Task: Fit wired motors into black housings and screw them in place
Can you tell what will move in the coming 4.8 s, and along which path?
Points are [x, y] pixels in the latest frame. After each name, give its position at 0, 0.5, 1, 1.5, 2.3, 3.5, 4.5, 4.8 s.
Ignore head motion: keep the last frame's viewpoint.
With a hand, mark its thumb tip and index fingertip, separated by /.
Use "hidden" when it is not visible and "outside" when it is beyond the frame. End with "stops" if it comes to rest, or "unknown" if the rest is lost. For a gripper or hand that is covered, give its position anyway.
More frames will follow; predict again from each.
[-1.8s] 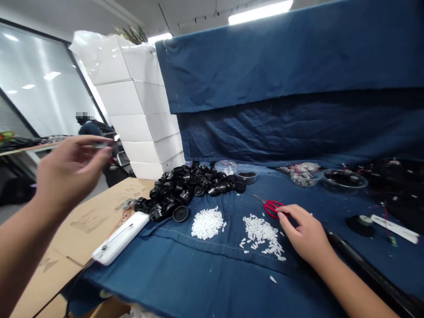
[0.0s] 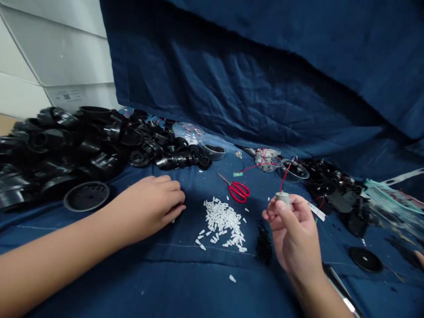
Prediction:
small silver motor with wires: [284, 201] [271, 201] [265, 203] [264, 204] [261, 204] [210, 270] [208, 278] [209, 278]
left hand: [182, 206]/[179, 210] [180, 213]/[172, 217] [179, 212]/[175, 218] [187, 218]/[183, 226] [191, 267]/[192, 280] [194, 280]/[191, 288] [191, 273]/[186, 281] [191, 275]/[185, 280]
right hand: [277, 201]/[283, 202] [271, 193]/[271, 198] [268, 197]/[266, 201] [267, 197]/[266, 201] [267, 198]/[255, 195] [208, 291]/[206, 260] [204, 313]/[201, 270] outside/[202, 273]

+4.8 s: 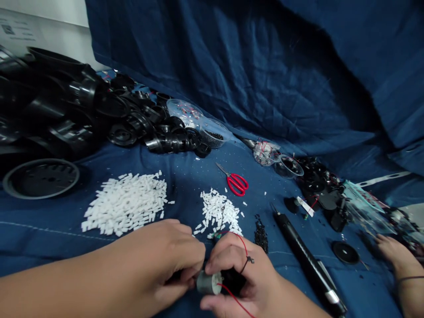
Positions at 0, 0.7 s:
left hand: [186, 278]/[182, 288] [188, 287]/[181, 289]
right hand: outside/[204, 280] outside/[192, 282]

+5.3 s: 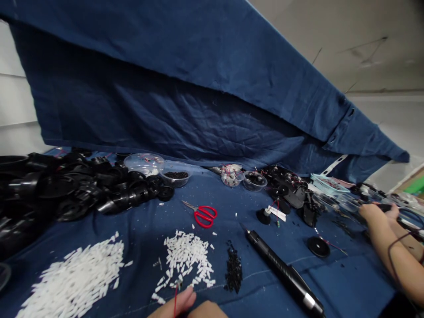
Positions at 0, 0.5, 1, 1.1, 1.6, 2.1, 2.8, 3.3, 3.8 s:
small silver motor with wires: hidden hidden hidden outside [214, 270] [199, 273] [184, 290] [176, 309] outside
round black plastic housing: [3, 276] [3, 276] [3, 276] [3, 276] [20, 268] [39, 260] [152, 295] [147, 315] outside

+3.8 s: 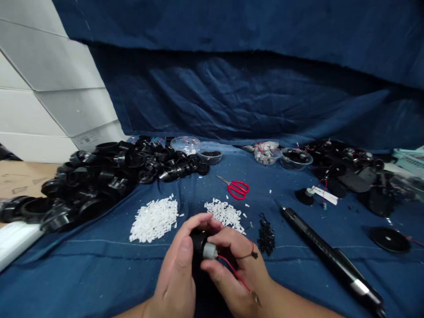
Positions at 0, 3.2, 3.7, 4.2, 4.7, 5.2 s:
round black plastic housing: [198, 247] hidden hidden hidden [247, 288] [247, 288]
black electric screwdriver: [330, 256] [330, 256] [331, 240] [337, 244] [342, 271] [344, 268]

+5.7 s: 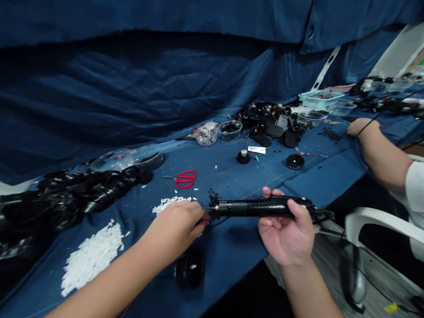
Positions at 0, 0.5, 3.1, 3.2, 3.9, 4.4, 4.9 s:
black electric screwdriver: [262, 208] [273, 221] hidden [287, 247] [283, 240] [281, 237] [291, 234]
left hand: [202, 222]/[205, 225] [184, 243]/[190, 243] [202, 281]/[207, 247] [203, 281]/[207, 247] [202, 281]/[208, 247] [197, 282]/[206, 248] [190, 284]/[201, 245]
right hand: [289, 199]/[277, 192] [291, 204]/[278, 201] unknown

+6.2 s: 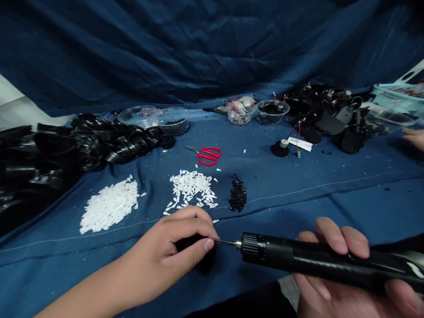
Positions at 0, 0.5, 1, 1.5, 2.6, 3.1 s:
black electric screwdriver: [328, 263] [328, 256] [324, 257] [324, 252] [326, 260] [324, 260]
left hand: [211, 237]/[221, 248] [209, 234]/[215, 237] [208, 235]/[214, 240] [209, 235]/[215, 239] [210, 236]/[221, 227] [208, 235]/[221, 238]
right hand: [422, 292]/[358, 257] [371, 275]/[335, 241] [344, 269]/[324, 241] [353, 260]/[330, 235] [414, 291]/[351, 252] [410, 291]/[353, 253]

